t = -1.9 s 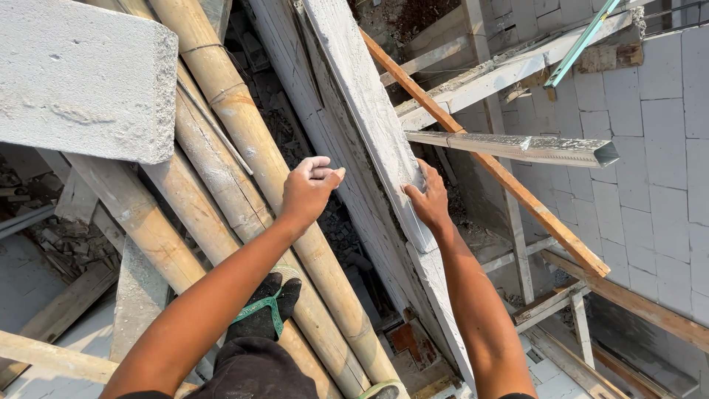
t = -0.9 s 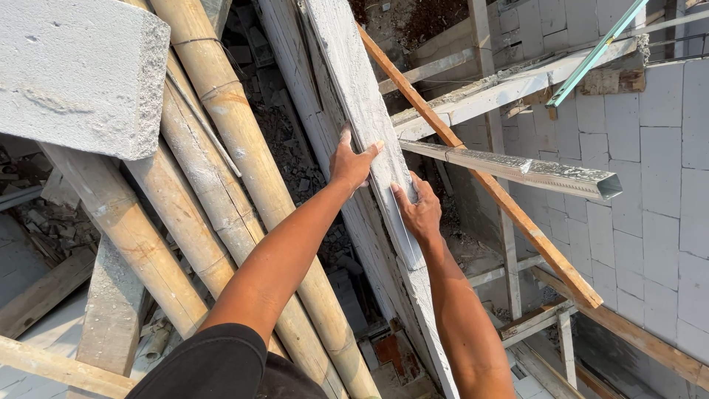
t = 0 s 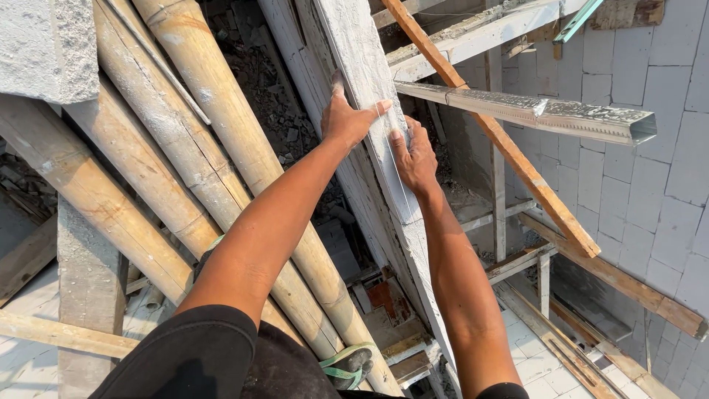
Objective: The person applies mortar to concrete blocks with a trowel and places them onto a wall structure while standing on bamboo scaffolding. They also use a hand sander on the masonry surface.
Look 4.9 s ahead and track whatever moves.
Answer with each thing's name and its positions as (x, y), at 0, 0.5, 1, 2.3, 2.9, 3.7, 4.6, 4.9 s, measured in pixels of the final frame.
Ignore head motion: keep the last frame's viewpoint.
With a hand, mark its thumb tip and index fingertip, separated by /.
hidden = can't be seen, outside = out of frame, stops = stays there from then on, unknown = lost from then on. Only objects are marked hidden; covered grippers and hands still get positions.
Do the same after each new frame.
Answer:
long white concrete block: (370, 89) (368, 84) (359, 73) (351, 62) (352, 59) (347, 57) (357, 76) (354, 74)
left hand: (388, 107)/(334, 74) (389, 107)/(330, 86) (386, 106)/(352, 109) (383, 107)/(354, 113) (387, 107)/(353, 112) (386, 107)/(345, 109) (385, 124)/(351, 120) (386, 123)/(352, 119)
right hand: (394, 131)/(401, 119) (430, 121)/(427, 113) (434, 95)/(429, 88) (381, 61)/(377, 50) outside/(383, 10) (390, 5)/(394, 4) (439, 169)/(442, 158) (419, 165)/(428, 150)

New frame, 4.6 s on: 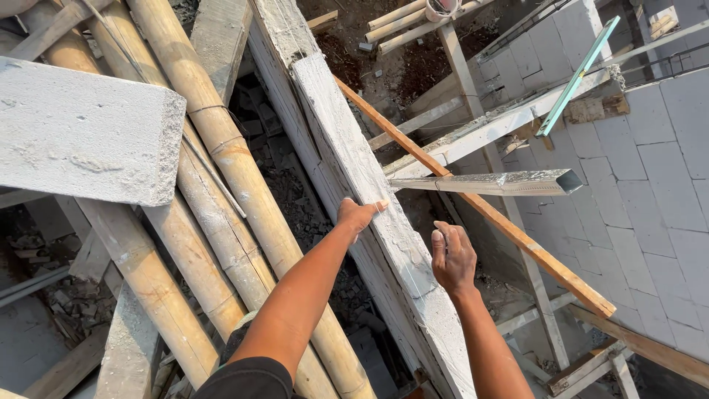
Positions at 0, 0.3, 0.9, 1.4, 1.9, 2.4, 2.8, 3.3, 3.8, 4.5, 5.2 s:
long white concrete block: (360, 172) (357, 171) (367, 185) (363, 185) (364, 180) (364, 182) (365, 183) (360, 172) (361, 170) (367, 168) (359, 176)
left hand: (386, 204)/(360, 206) (386, 203)/(360, 204) (387, 207)/(365, 209) (385, 208)/(365, 210) (386, 207)/(366, 209) (387, 207)/(366, 210) (387, 206)/(367, 206) (385, 201)/(363, 206) (387, 204)/(370, 206) (387, 203)/(354, 203) (390, 249)/(386, 254)
right hand: (433, 232)/(435, 224) (415, 230)/(422, 218) (432, 217)/(428, 214) (430, 222)/(430, 217) (438, 229)/(435, 212) (428, 230)/(428, 215) (416, 237)/(419, 228) (396, 204)/(408, 185) (415, 126)/(419, 104) (418, 224)/(422, 217) outside

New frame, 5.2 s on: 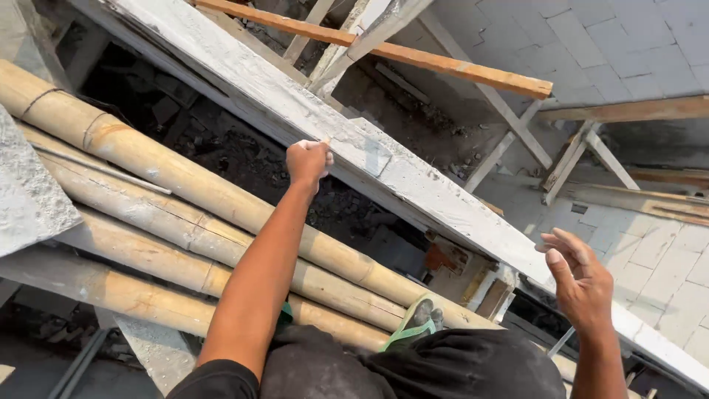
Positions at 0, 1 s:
right hand: (551, 254)/(557, 231) outside

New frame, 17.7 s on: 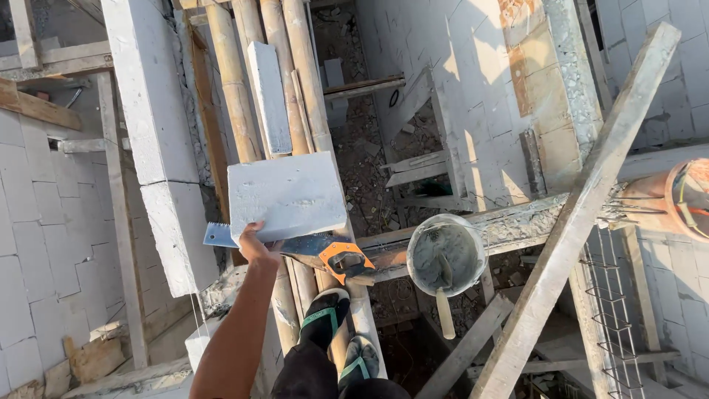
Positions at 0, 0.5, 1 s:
short cut white concrete block: (286, 197) (295, 179) (294, 180)
left hand: (258, 224)/(255, 223) (278, 206)/(282, 200) (289, 212)/(291, 210)

